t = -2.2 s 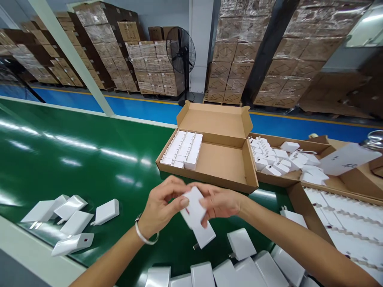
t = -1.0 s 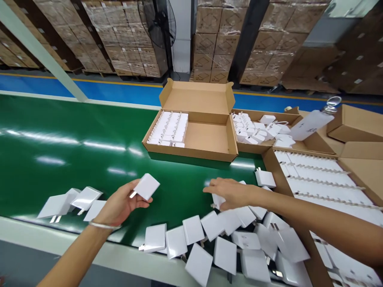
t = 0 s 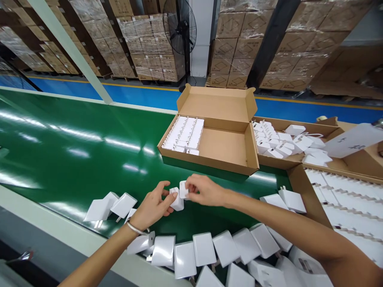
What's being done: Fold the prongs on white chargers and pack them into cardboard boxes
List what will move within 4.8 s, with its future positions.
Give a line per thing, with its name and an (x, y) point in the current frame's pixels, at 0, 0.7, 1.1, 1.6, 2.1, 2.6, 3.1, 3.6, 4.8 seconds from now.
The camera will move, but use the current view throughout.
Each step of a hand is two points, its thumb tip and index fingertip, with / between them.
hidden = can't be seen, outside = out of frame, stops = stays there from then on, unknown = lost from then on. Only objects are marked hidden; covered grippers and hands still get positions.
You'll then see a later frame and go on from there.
white charger: (177, 199) (185, 184) (182, 191) (188, 182) (195, 177) (198, 181) (193, 180) (187, 183) (220, 134)
white charger: (184, 190) (186, 177) (186, 177) (190, 173) (199, 170) (204, 176) (198, 175) (192, 174) (223, 129)
white charger: (123, 205) (123, 205) (152, 203) (162, 195) (179, 206) (184, 181) (186, 185) (173, 190) (218, 137)
left hand: (175, 191)/(170, 183) (179, 190)/(186, 174) (146, 210)/(153, 191) (160, 195)/(167, 184) (164, 200)/(188, 199) (186, 189)/(176, 196) (179, 194)/(182, 191) (180, 202)/(176, 175) (175, 220)/(190, 201)
right hand: (191, 191)/(189, 188) (191, 179)/(185, 160) (185, 204)/(183, 173) (192, 189)/(187, 169) (200, 184)/(198, 164) (200, 191)/(204, 174) (192, 195)/(198, 164) (195, 166)/(175, 171) (218, 134)/(220, 128)

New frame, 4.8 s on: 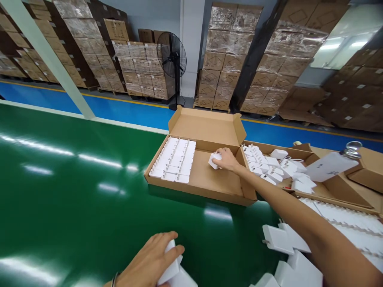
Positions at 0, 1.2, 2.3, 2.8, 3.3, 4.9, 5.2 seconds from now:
white charger: (215, 160) (202, 148) stops
white charger: (217, 156) (203, 144) stops
white charger: (213, 163) (202, 154) stops
white charger: (169, 263) hidden (168, 227) (178, 248) (197, 239) (198, 170) (198, 171)
white charger: (277, 238) (281, 239) (204, 258) (204, 258) (213, 243) (200, 163) (199, 162)
white charger: hidden (191, 241) (226, 253) (221, 221) (205, 217) (200, 158) (200, 157)
white charger: hidden hidden hidden hidden hidden outside (158, 248)
right hand: (213, 160)/(214, 153) (288, 252)/(270, 227) (209, 241)/(217, 225) (231, 239)/(215, 213) (202, 259)/(199, 210) (197, 177)/(199, 154) (262, 202)/(248, 192)

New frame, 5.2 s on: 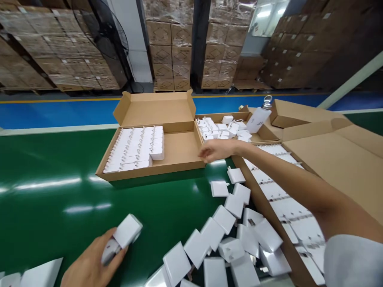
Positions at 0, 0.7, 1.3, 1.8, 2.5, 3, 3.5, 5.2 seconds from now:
white charger: (127, 231) (141, 203) (117, 207) (130, 204) (151, 201) (144, 215) (138, 203) hidden
white charger: (219, 189) (177, 203) (156, 187) (155, 191) (157, 192) (147, 205) (152, 194) hidden
white charger: hidden (170, 235) (170, 235) (170, 235) (176, 195) (151, 194) (160, 181) hidden
left hand: (119, 243)/(116, 228) (145, 209)/(142, 190) (123, 192)/(117, 198) (130, 191)/(135, 197) (146, 208)/(154, 190) (140, 221)/(137, 198) (112, 205)/(115, 191) unknown
right hand: (207, 161)/(199, 157) (183, 216)/(172, 194) (158, 193)/(155, 185) (156, 206)/(152, 186) (175, 203)/(173, 193) (146, 204)/(148, 187) (156, 173)/(140, 189) unknown

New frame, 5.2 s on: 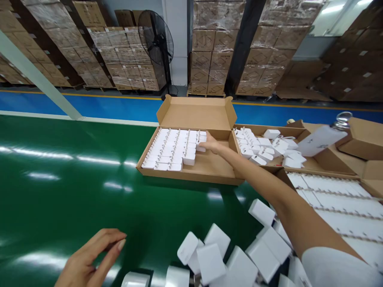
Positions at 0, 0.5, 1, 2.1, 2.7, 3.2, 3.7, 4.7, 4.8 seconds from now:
white charger: (187, 248) (194, 225) (161, 213) (178, 219) (174, 217) (169, 218) (176, 240) (201, 167) (202, 162)
white charger: (262, 212) (263, 210) (198, 204) (185, 215) (174, 212) (175, 214) (182, 237) (202, 157) (204, 153)
white charger: (211, 262) (211, 262) (211, 262) (218, 211) (175, 201) (186, 203) (189, 223) (204, 152) (204, 148)
white charger: hidden hidden (201, 274) (201, 274) (201, 274) (201, 274) (201, 274) (210, 263) (210, 264)

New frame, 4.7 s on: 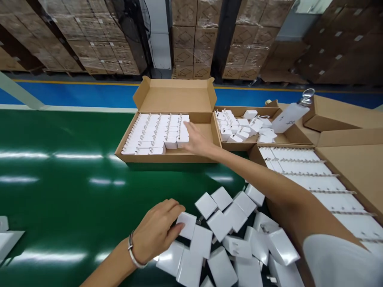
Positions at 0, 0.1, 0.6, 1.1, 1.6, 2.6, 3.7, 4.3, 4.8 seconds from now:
white charger: (186, 225) (187, 226) (148, 205) (154, 209) (170, 148) (206, 174) (170, 149) (169, 151) hidden
white charger: (206, 205) (206, 205) (186, 180) (179, 170) (182, 149) (240, 167) (183, 152) stops
white charger: hidden hidden hidden hidden (255, 194) (255, 194) (255, 194) (255, 193) (218, 180)
left hand: (178, 221)/(185, 212) (180, 230)/(191, 215) (158, 195)/(150, 190) (153, 213)/(163, 195) (165, 148)/(170, 143) (209, 172)/(209, 166) (176, 151)/(167, 148) (213, 157)/(208, 157) (148, 187)/(152, 179)

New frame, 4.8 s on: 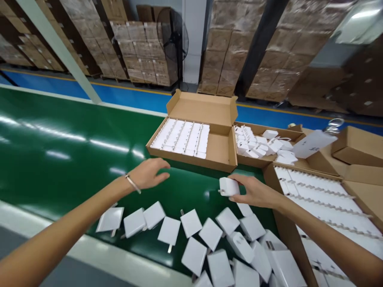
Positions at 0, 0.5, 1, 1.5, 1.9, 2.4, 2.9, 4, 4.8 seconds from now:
white charger: (229, 187) (182, 185) (169, 174) (172, 171) (175, 171) (182, 174) (181, 175) (214, 128) (215, 129)
white charger: (154, 214) (150, 191) (157, 181) (165, 179) (168, 179) (176, 183) (179, 182) (213, 134) (214, 135)
white charger: hidden hidden (147, 222) (147, 222) (147, 222) (147, 222) (147, 222) (147, 222) (164, 185)
left hand: (169, 178)/(172, 173) (146, 187)/(152, 189) (159, 179)/(157, 178) (167, 191)/(155, 165) (175, 175)/(173, 165) (180, 167)/(181, 167) (176, 164)/(180, 157) (188, 196)/(200, 191) (156, 185)/(160, 179)
right hand: (233, 199)/(227, 183) (181, 195)/(178, 176) (172, 181)/(171, 164) (175, 167)/(165, 169) (179, 170)/(167, 171) (184, 170)/(174, 173) (184, 171)/(174, 175) (216, 143)/(215, 133) (249, 210)/(235, 201)

